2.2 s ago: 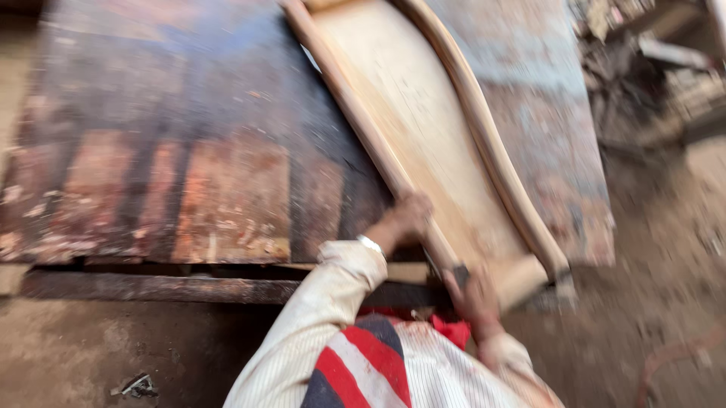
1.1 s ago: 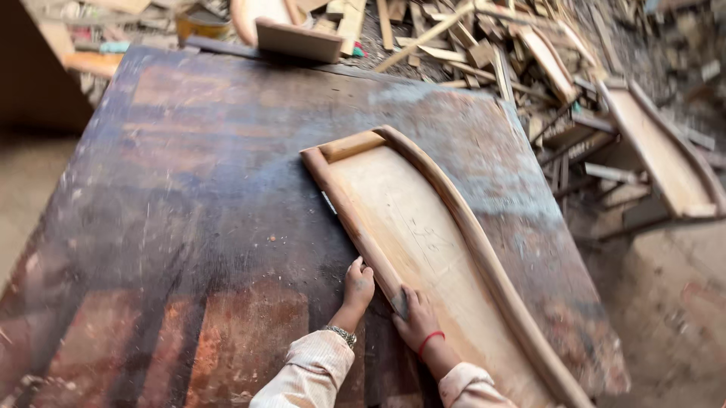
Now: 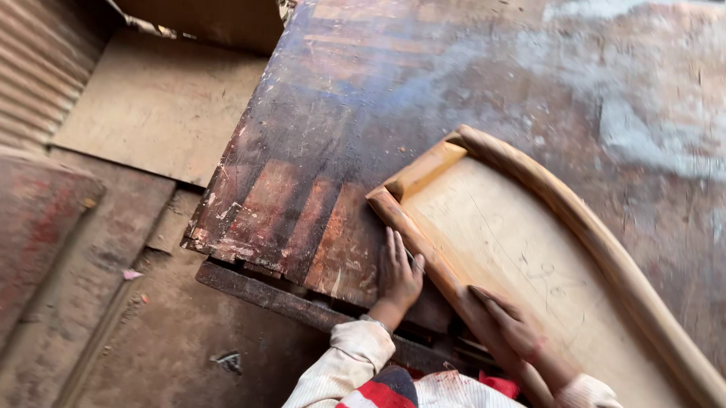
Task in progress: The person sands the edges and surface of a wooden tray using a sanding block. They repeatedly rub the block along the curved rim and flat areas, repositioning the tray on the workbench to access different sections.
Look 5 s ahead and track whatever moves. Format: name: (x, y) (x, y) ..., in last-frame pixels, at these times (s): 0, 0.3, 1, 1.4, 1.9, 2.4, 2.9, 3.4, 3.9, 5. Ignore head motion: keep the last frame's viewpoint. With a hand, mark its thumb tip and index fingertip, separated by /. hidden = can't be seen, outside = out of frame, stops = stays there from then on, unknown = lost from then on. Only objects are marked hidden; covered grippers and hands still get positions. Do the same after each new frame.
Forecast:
wooden tray with curved rim: (556, 300) (552, 285) (550, 272) (548, 268) (548, 267) (552, 268) (554, 260) (553, 261) (555, 277) (568, 294)
small sanding block: (474, 297) (406, 214) (383, 178) (381, 171) (396, 189) (410, 229) (432, 243) (438, 248) (484, 303) (483, 311)
left hand: (419, 256)/(392, 232) (426, 259)/(396, 230) (435, 260)/(401, 231) (433, 258)/(400, 229) (431, 255)/(398, 229) (429, 251)/(403, 226) (426, 250)/(404, 227) (421, 253)/(398, 230) (419, 253)/(398, 230) (411, 254)/(396, 231)
right hand: (487, 301)/(475, 288) (421, 222)/(412, 214) (395, 196)/(387, 180) (394, 193)/(385, 176) (406, 209)/(396, 187) (423, 235)/(404, 215) (441, 246)/(432, 236) (442, 241)/(433, 235) (496, 315)/(482, 296) (494, 331)/(482, 312)

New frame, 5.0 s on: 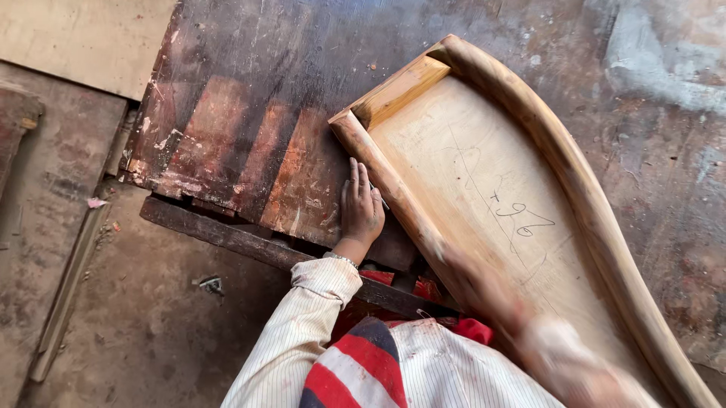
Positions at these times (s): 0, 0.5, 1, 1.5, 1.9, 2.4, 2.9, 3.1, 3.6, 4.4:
wooden tray with curved rim: (528, 238) (521, 237) (494, 240) (473, 236) (420, 201) (420, 189) (476, 181) (516, 189) (521, 237) (529, 262)
small sanding block: (440, 252) (459, 256) (456, 263) (340, 168) (308, 138) (318, 82) (308, 120) (318, 133) (345, 167) (391, 223)
left hand: (373, 190)/(358, 164) (377, 188)/(362, 163) (378, 196)/(364, 171) (334, 156)/(340, 169) (307, 132)/(303, 131) (322, 84)/(317, 87) (312, 151)/(321, 128) (386, 207)/(407, 181) (411, 249)/(434, 233) (378, 258)/(411, 228)
right hand: (448, 271)/(439, 252) (466, 267)/(455, 253) (469, 254)/(460, 241) (387, 210)/(394, 193) (335, 215)/(347, 197) (326, 199)/(338, 187) (496, 236)/(523, 239) (518, 259)/(542, 257) (520, 295)/(536, 278) (583, 344)/(585, 330)

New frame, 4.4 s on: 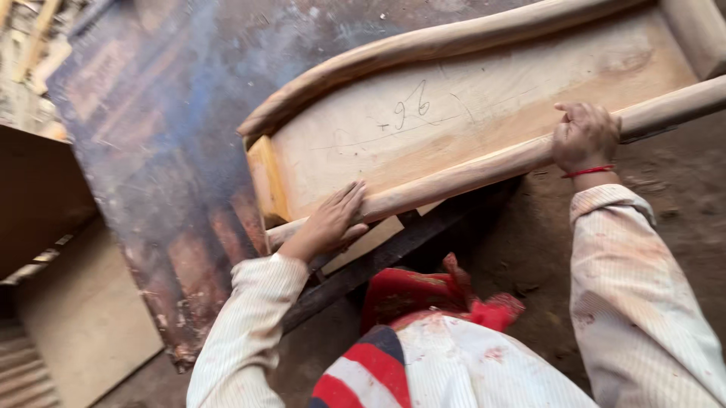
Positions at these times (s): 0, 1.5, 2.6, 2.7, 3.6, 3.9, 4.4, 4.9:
wooden tray with curved rim: (459, 111) (485, 139) (493, 123) (497, 122) (504, 125) (509, 123) (501, 116) (505, 115)
small sanding block: (354, 193) (563, 160) (501, 163) (515, 158) (548, 155) (521, 158) (523, 156) (361, 181)
left hand: (373, 222)/(369, 180) (557, 190)/(565, 158) (516, 183)/(521, 150) (527, 184)/(534, 150) (540, 187)/(550, 151) (533, 185)/(542, 147) (532, 185)/(537, 149) (388, 176)/(383, 169)
right hand: (565, 115)/(556, 106) (608, 154)/(610, 141) (611, 153)/(611, 143) (611, 152)/(613, 146) (614, 152)/(615, 144) (614, 149)/(615, 141) (609, 148)/(608, 140) (594, 137)/(594, 127)

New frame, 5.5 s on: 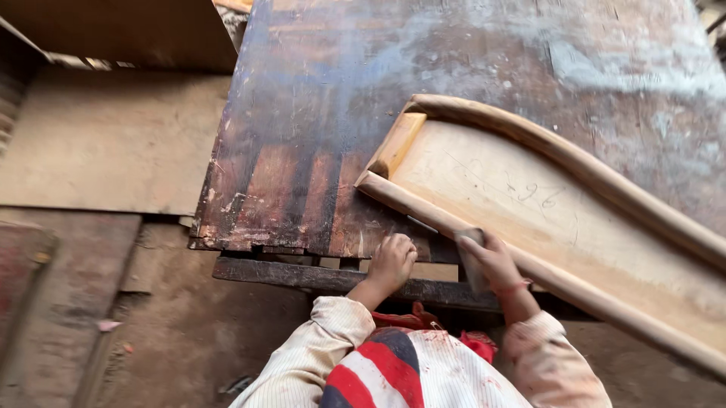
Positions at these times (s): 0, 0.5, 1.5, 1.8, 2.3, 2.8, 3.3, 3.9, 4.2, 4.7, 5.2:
wooden tray with curved rim: (556, 215) (501, 221) (462, 182) (471, 181) (498, 173) (487, 185) (469, 213) (468, 198) (479, 186) (485, 195) (499, 187)
small sanding block: (471, 256) (380, 190) (369, 170) (389, 175) (385, 160) (423, 198) (380, 194) (434, 218) (430, 217) (433, 221) (497, 250)
left hand: (413, 251)/(409, 251) (389, 245)/(392, 241) (350, 177)/(356, 168) (353, 172)/(359, 165) (354, 169)/(361, 162) (364, 166)/(370, 163) (389, 189)/(388, 182) (387, 178)/(379, 184) (393, 177)/(380, 158) (392, 180)/(380, 164) (398, 181)/(401, 176)
right hand: (465, 238)/(464, 235) (381, 217)/(381, 202) (372, 195)/(375, 164) (382, 193)/(370, 176) (381, 184)/(372, 161) (416, 203)/(435, 202) (374, 210)/(386, 203) (419, 220)/(435, 218) (419, 223)/(421, 218) (416, 218)/(425, 213) (485, 258)/(505, 255)

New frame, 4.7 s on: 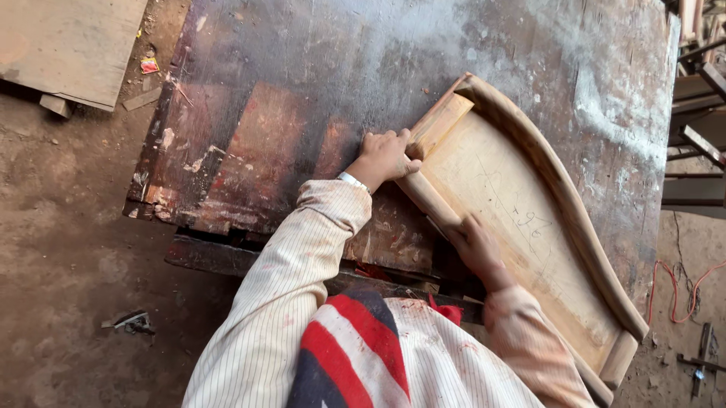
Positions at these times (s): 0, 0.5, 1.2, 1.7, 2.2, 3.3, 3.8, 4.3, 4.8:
wooden tray with curved rim: (528, 224) (533, 213) (552, 222) (560, 232) (570, 245) (570, 219) (577, 216) (559, 207) (565, 207)
small sanding block: (459, 230) (501, 263) (516, 272) (496, 248) (492, 243) (459, 125) (473, 98) (463, 75) (471, 69)
left hand: (418, 165)/(402, 136) (424, 168)/(428, 161) (448, 190)/(443, 186) (453, 189)/(448, 187) (468, 229)/(460, 224) (457, 136)/(456, 119) (472, 118)/(474, 97) (470, 75)/(468, 64) (464, 83)/(466, 72)
right hand: (441, 221)/(449, 216) (489, 269)/(506, 269) (496, 270)/(514, 248) (483, 250)/(498, 220) (505, 229)/(503, 227) (473, 140)/(496, 126) (480, 138)/(503, 120) (477, 136)/(501, 119) (473, 135)/(494, 119)

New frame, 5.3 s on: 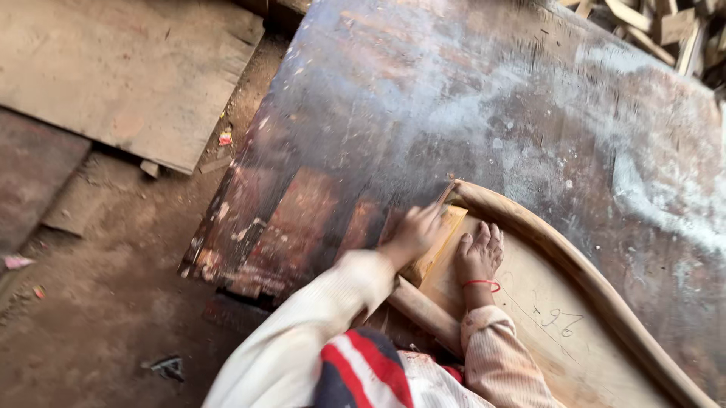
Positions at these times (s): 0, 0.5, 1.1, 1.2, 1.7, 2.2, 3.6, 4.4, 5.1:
wooden tray with curved rim: (550, 323) (509, 352) (486, 380) (484, 384) (452, 377) (444, 373) (479, 373) (505, 361) (512, 362)
small sanding block: (438, 209) (378, 313) (335, 370) (342, 379) (364, 390) (373, 360) (401, 275) (388, 257) (391, 264)
left hand: (436, 223)/(436, 215) (370, 332)/(372, 312) (339, 397)/(331, 365) (348, 404)/(340, 374) (366, 402)/(359, 376) (373, 387)/(368, 364) (403, 290)/(400, 270) (389, 266)/(385, 260) (393, 259)/(390, 266)
right hand: (467, 237)/(485, 224) (427, 335)/(431, 318) outside/(432, 396) outside/(431, 397) (414, 333)/(422, 304) (409, 340)/(421, 309) (404, 336)/(418, 310) (403, 323)/(415, 296) (406, 322)/(419, 295)

